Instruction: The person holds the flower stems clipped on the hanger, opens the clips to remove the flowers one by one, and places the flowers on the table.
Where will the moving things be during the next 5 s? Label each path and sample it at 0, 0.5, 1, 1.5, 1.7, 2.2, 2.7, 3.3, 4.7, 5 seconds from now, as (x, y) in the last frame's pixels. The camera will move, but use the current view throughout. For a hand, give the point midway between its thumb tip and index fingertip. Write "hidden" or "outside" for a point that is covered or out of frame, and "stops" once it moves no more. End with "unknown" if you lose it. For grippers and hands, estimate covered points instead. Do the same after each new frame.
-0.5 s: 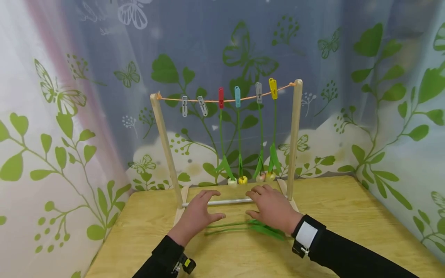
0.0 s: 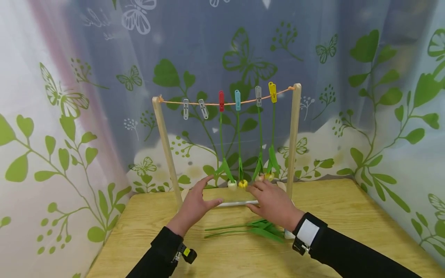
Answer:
cream tulip with green stem: (223, 151) (223, 151) (223, 151) (223, 151) (223, 152) (224, 153) (225, 153) (225, 156) (226, 161) (227, 162)
red clothespin: (221, 101) (221, 101) (221, 101) (221, 101) (221, 101) (221, 101) (221, 101) (221, 101) (223, 117) (223, 118)
left hand: (220, 184) (220, 157) (224, 130) (225, 118) (225, 115) (227, 116) (227, 117) (226, 118) (228, 124) (228, 125)
right hand: (246, 194) (245, 195) (246, 200) (245, 207) (245, 208) (246, 210) (247, 204) (247, 147) (219, 110) (219, 112)

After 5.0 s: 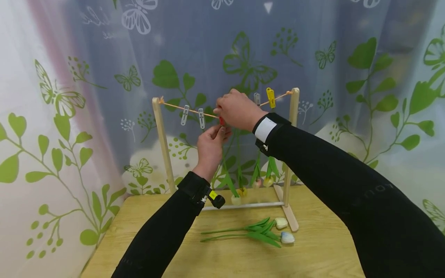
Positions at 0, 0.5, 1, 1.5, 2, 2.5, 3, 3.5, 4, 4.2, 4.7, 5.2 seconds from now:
cream tulip with green stem: (225, 164) (224, 168) (223, 170) (224, 170) (224, 171) (224, 171) (224, 169) (227, 165) (228, 163) (230, 165) (235, 167) (242, 172)
red clothespin: (222, 120) (221, 120) (222, 120) (222, 117) (221, 111) stops
left hand: (227, 127) (227, 130) (226, 133) (226, 133) (224, 133) (224, 133) (224, 131) (228, 129) (227, 128) (224, 129) (214, 139) (210, 156)
right hand: (218, 114) (218, 117) (218, 116) (217, 111) (217, 93) (227, 122) (229, 149) (224, 175) (228, 178) (232, 180) (245, 179) (254, 178)

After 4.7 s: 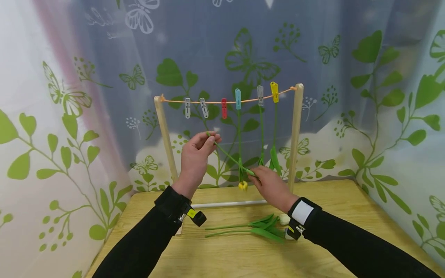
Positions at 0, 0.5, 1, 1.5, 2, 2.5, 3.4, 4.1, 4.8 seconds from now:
cream tulip with green stem: (238, 164) (245, 169) (250, 175) (250, 178) (251, 183) (249, 187) (249, 194) (249, 199) (248, 195)
left hand: (216, 137) (213, 153) (213, 170) (214, 178) (213, 183) (213, 187) (213, 194) (212, 198) (210, 197)
right hand: (248, 177) (257, 175) (260, 176) (259, 175) (258, 181) (256, 184) (256, 188) (256, 193) (253, 191)

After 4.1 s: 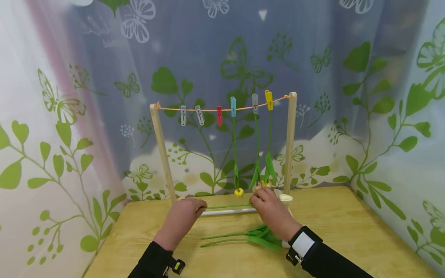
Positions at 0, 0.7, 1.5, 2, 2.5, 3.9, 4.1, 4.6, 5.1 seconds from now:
cream tulip with green stem: (245, 205) (244, 201) (244, 204) (245, 209) (244, 219) (241, 234) stops
right hand: (252, 200) (249, 197) (250, 200) (249, 206) (249, 216) (249, 230) (247, 231) (244, 228) (244, 221)

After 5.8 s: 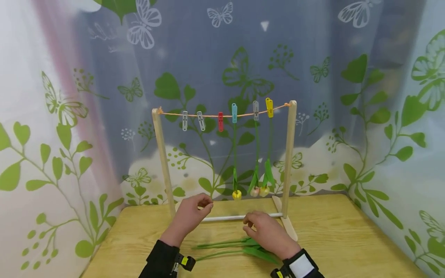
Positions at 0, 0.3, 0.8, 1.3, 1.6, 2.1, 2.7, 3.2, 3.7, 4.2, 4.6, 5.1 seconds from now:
yellow tulip with green stem: (234, 161) (234, 161) (234, 161) (234, 161) (236, 162) (237, 163) (235, 168) (236, 170) (236, 172) stops
left hand: (215, 201) (217, 182) (223, 157) (231, 136) (235, 130) (238, 127) (237, 130) (237, 134) stops
right hand: (242, 223) (242, 223) (242, 224) (243, 229) (242, 231) (243, 234) (242, 235) (241, 234) (249, 214) (254, 170) (246, 132) (236, 115)

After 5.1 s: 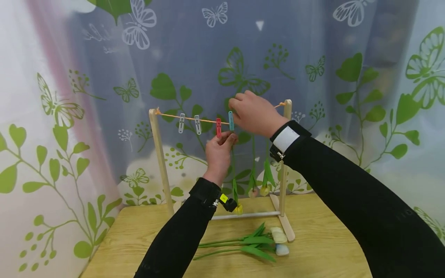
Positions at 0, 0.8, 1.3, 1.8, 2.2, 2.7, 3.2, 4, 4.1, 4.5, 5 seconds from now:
yellow tulip with green stem: (234, 173) (231, 173) (232, 173) (233, 174) (233, 175) (233, 177) (234, 175) (237, 170) (238, 170) (240, 163) (245, 156)
left hand: (235, 134) (234, 135) (234, 134) (235, 134) (235, 136) (233, 138) (233, 136) (234, 132) (235, 131) (234, 129) (225, 131)
right hand: (233, 115) (226, 119) (228, 121) (228, 120) (228, 119) (225, 113) (232, 113) (238, 155) (237, 159) (237, 166) (245, 159)

